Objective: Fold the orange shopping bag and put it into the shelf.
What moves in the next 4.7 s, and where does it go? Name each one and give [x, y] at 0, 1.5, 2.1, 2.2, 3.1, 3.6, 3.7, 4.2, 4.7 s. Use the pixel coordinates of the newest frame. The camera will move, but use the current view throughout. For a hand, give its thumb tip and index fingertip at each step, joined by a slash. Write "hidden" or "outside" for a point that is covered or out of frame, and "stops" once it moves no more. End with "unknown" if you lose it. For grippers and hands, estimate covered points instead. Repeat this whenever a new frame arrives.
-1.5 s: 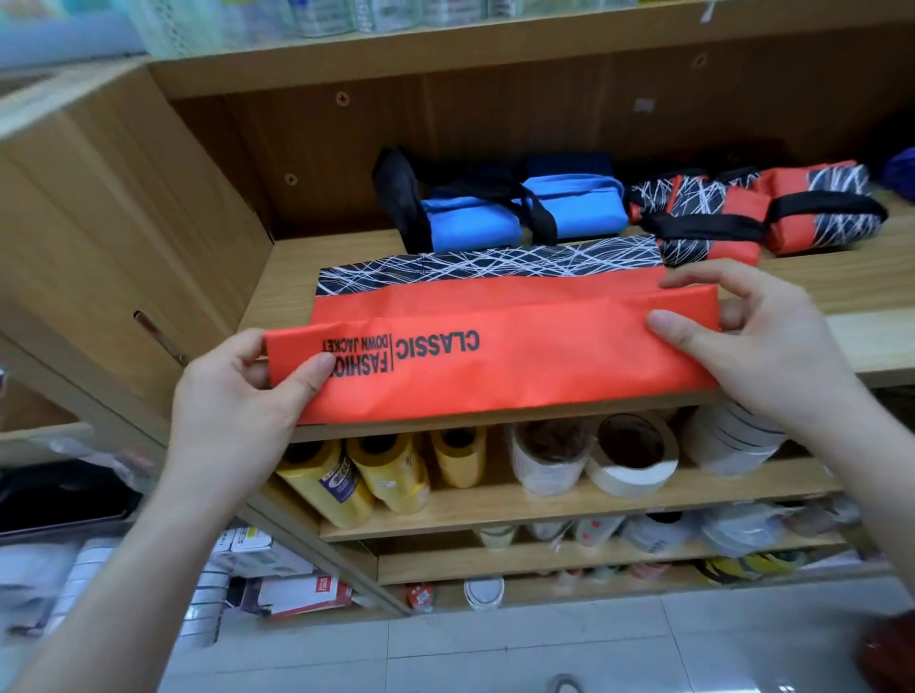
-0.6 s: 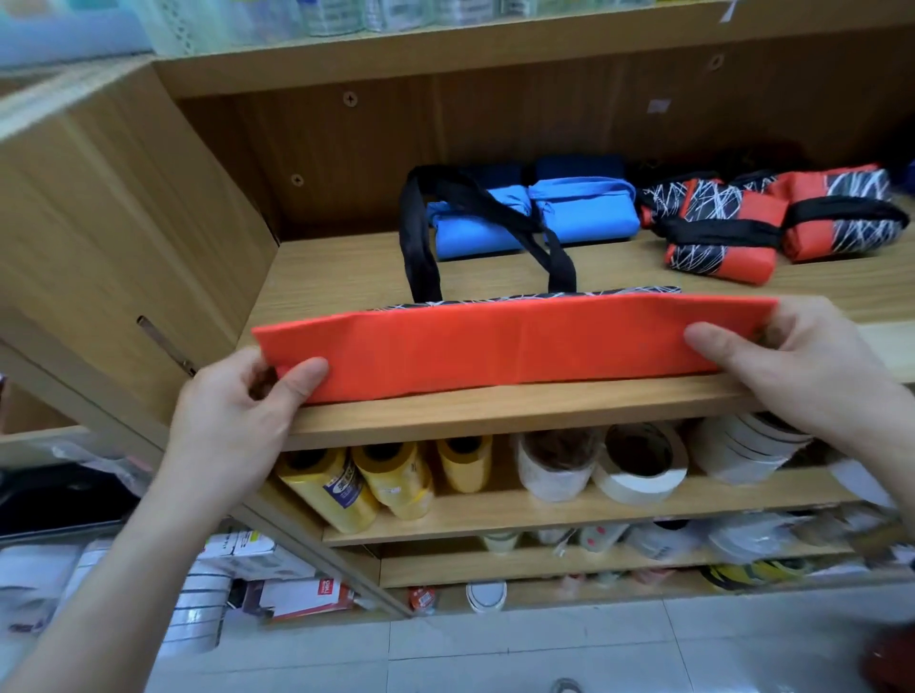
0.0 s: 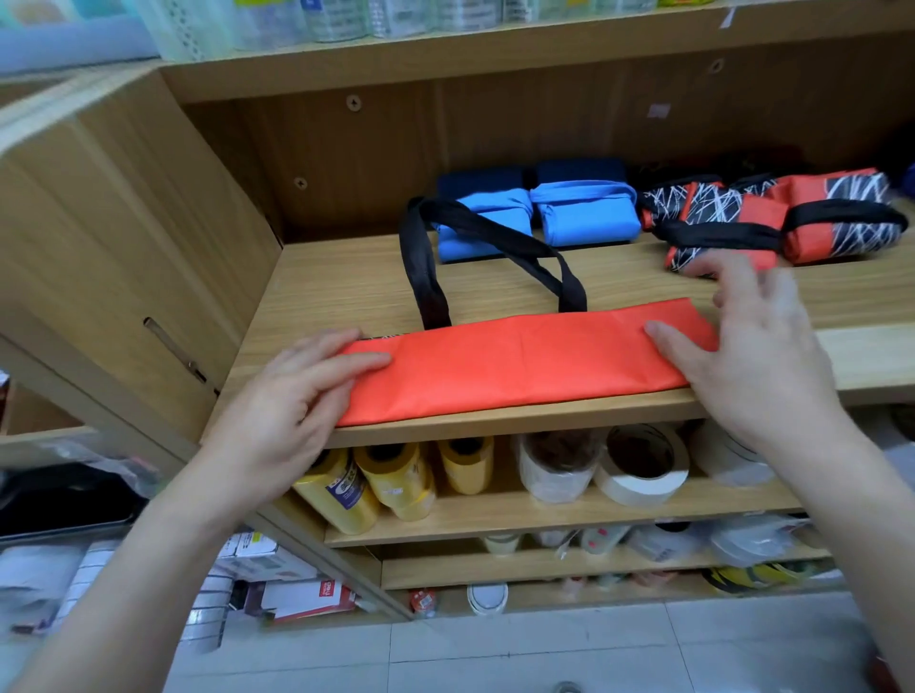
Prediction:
orange shopping bag with black patterned band: [522, 360] [503, 279] [525, 348] [521, 346] [518, 324] [580, 326] [593, 318] [591, 319] [645, 309]
left hand: [366, 381]/[392, 350] [508, 292]/[456, 240] [514, 470]/[526, 371] [495, 414]/[517, 356] [525, 327]/[495, 290] [406, 369]/[415, 347] [366, 346]/[374, 332] [521, 391]/[519, 336] [459, 443]/[456, 435]
right hand: [646, 322]/[686, 268] [565, 121]/[506, 173] [517, 234]/[508, 260] [504, 244]/[502, 278] [527, 254]/[492, 254] [557, 333]/[576, 310] [570, 326]/[584, 305] [560, 319]/[558, 299] [612, 308]/[607, 294]

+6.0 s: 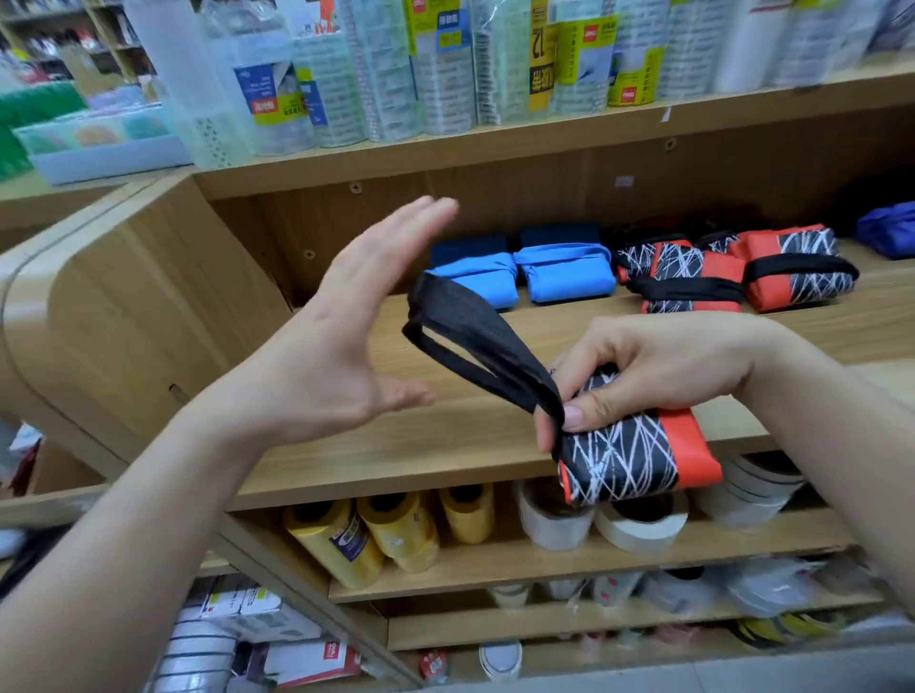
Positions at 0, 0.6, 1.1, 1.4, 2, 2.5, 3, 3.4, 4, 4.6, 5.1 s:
orange shopping bag with black patterned band: [633, 443] [608, 419] [626, 415] [648, 416] [619, 423] [601, 398] [653, 391] [639, 404] [582, 354] [596, 349] [586, 359]
left hand: [446, 407]/[458, 222] [384, 226]/[470, 237] [452, 346]/[459, 321] [491, 453]/[518, 363] [433, 249]/[521, 278] [461, 344]/[470, 312] [509, 368]/[497, 366] [446, 264]/[508, 261] [511, 301]/[535, 297] [524, 328]/[545, 316] [587, 396]/[515, 389]
right hand: [550, 424]/[535, 446] [584, 426]/[505, 308] [571, 415]/[531, 385] [618, 405]/[563, 388] [579, 428]/[497, 335] [564, 383]/[534, 346] [619, 371]/[572, 334] [603, 379]/[556, 309] [570, 361]/[559, 314] [577, 338]/[600, 284] [567, 330]/[561, 310]

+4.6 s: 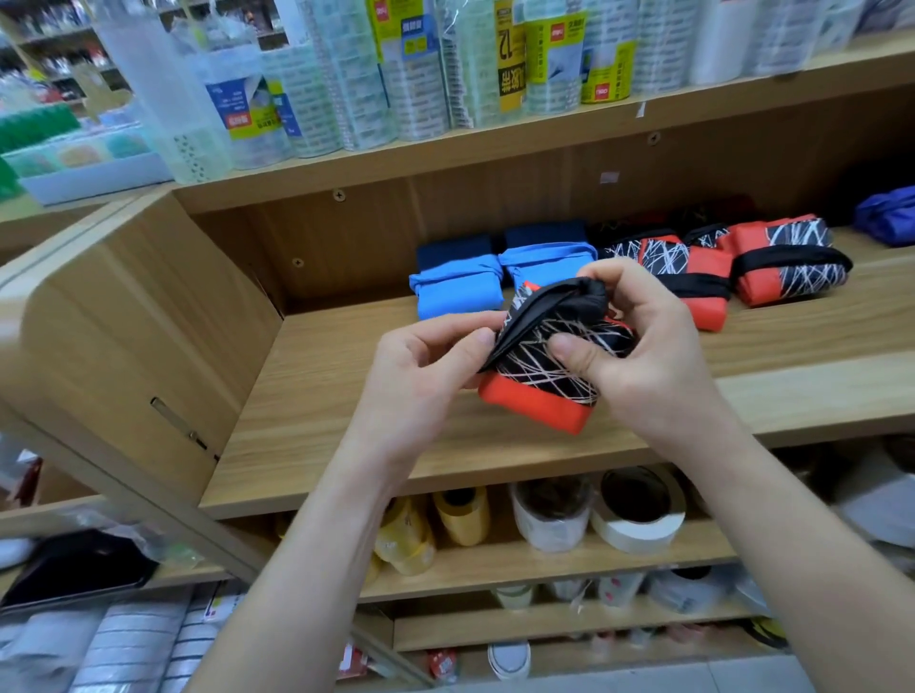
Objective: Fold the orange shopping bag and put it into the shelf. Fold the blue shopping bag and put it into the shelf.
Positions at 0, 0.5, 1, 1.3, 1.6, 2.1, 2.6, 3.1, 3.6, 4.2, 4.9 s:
orange shopping bag with black patterned band: [555, 354] [547, 364] [533, 355] [549, 349] [554, 340] [559, 337] [686, 330] [841, 340] [838, 314] stops
left hand: [493, 333]/[513, 320] [550, 401]/[482, 395] [512, 362]/[485, 359] [517, 363]/[490, 376] [532, 378]/[515, 389] [554, 344]/[536, 280] [677, 360]/[669, 290] [688, 341]/[707, 247] [693, 318]/[698, 242] [720, 305]/[725, 294] outside
right hand: [546, 342]/[566, 287] [539, 333]/[535, 312] [523, 338]/[529, 301] [523, 350]/[542, 295] [537, 343]/[578, 282] [593, 301]/[572, 274] [795, 275]/[709, 277] [861, 307]/[841, 287] [837, 338]/[836, 261] outside outside

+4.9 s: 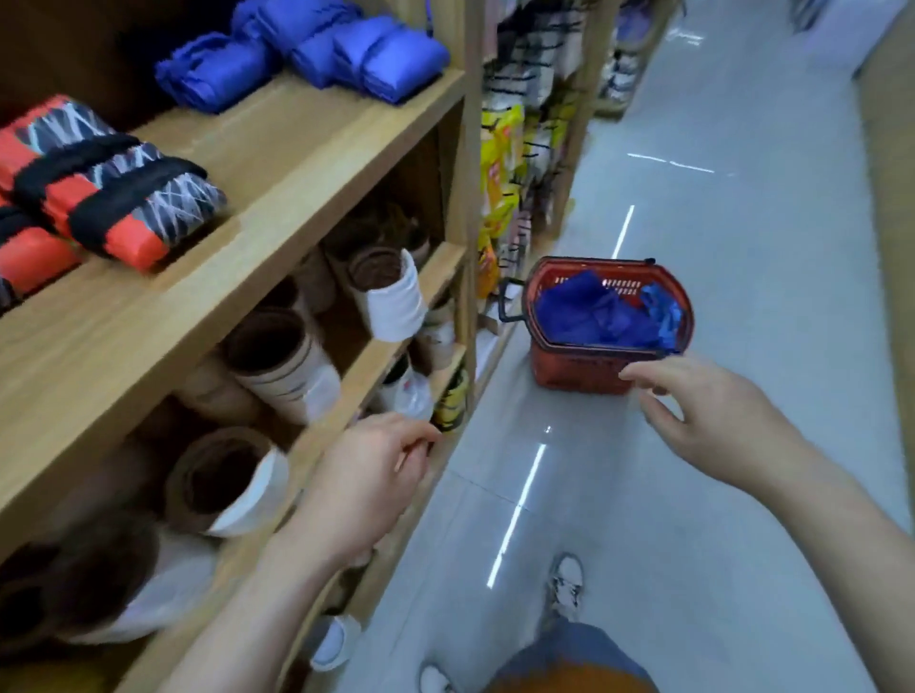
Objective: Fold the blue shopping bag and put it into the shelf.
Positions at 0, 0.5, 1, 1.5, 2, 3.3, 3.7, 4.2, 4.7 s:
dark blue shopping bag: [600, 323] [600, 323] [600, 323] [620, 328] [638, 317] [662, 199] [641, 218] [544, 289] [408, 585]
left hand: [425, 446]/[439, 441] [605, 341]/[605, 325] [639, 282]/[637, 281] [658, 341]/[654, 340] [643, 289]/[648, 288] [658, 172]/[668, 183] [650, 184]/[664, 183] [587, 205]/[582, 154] outside
right hand: [642, 405]/[623, 383] [814, 359]/[820, 336] [733, 300]/[737, 284] [666, 339]/[662, 327] [669, 330]/[665, 325] [703, 156]/[685, 179] [653, 158]/[648, 98] [562, 142]/[567, 145] [469, 268]/[399, 123]

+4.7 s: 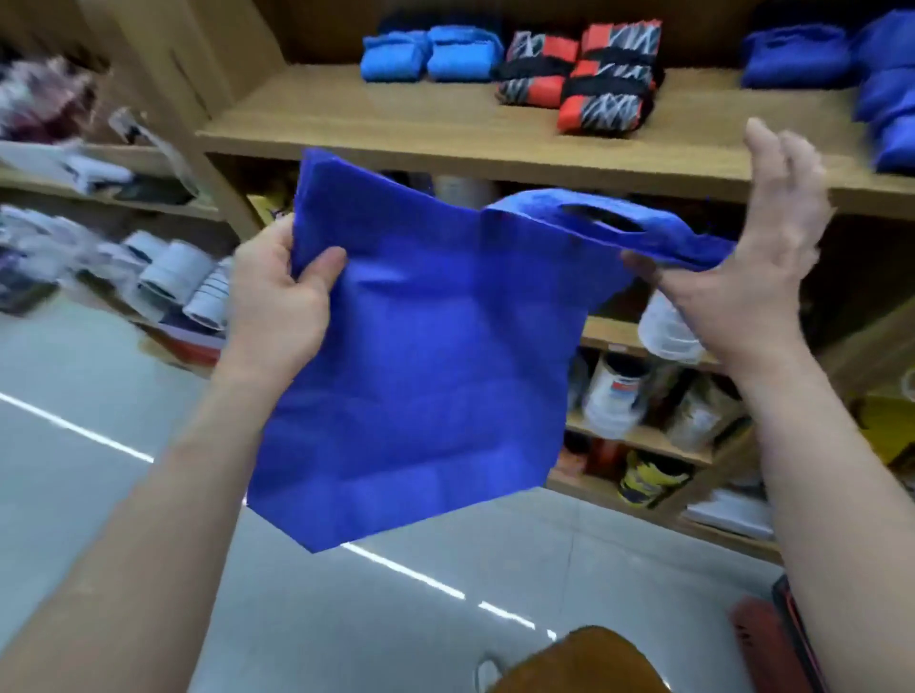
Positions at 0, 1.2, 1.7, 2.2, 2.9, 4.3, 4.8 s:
dark blue shopping bag: [429, 357] [369, 137] [354, 76] [342, 77] [356, 86] [329, 89] [376, 132]
left hand: [339, 248]/[346, 229] [196, 35]/outside [271, 159]/[302, 117] [249, 124]/[247, 127] [233, 124]/[264, 107] [176, 41]/[206, 65] [242, 86]/[245, 83]
right hand: [622, 250]/[739, 139] outside outside [374, 95]/[414, 138] [403, 126]/[419, 117] [419, 107]/[416, 113] [445, 87]/[468, 108]

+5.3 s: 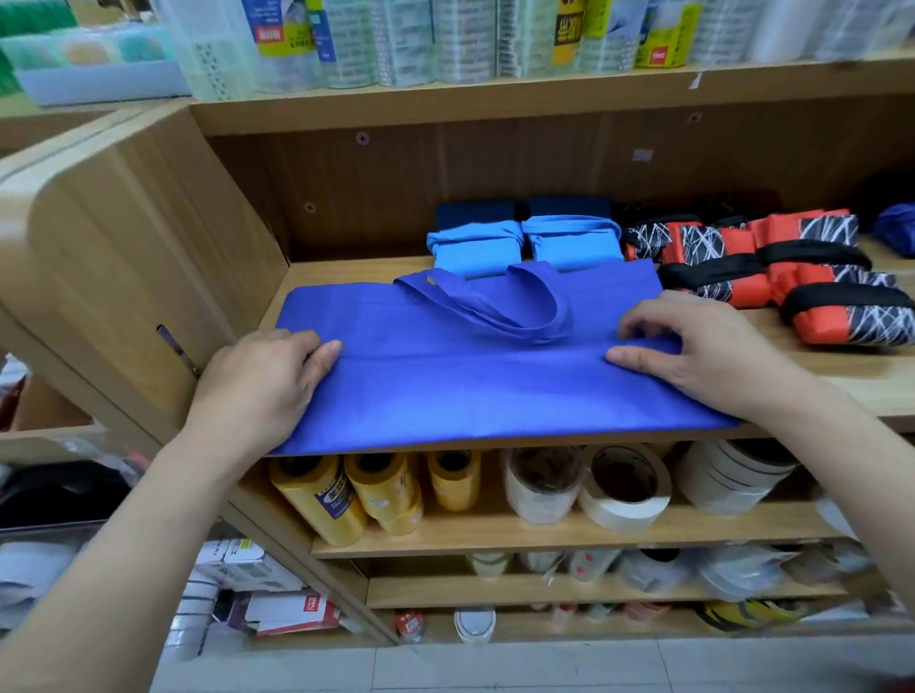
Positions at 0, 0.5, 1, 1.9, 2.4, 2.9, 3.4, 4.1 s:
dark blue shopping bag: [486, 364] [490, 366] [500, 365] [513, 367] [481, 406] [500, 456] [478, 350] [493, 334]
left hand: [337, 342]/[308, 382] [363, 492]/[390, 392] [293, 410]/[349, 407] [383, 368]/[389, 330] [385, 435]/[408, 407] [426, 537]/[502, 416] [483, 390]/[469, 366] [467, 383]/[507, 333]
right hand: [612, 351]/[621, 345] [527, 305]/[521, 274] [588, 288]/[523, 305] [671, 353]/[708, 306] [628, 301]/[600, 227] [502, 259]/[477, 208] [533, 448]/[522, 405] [522, 367]/[516, 338]

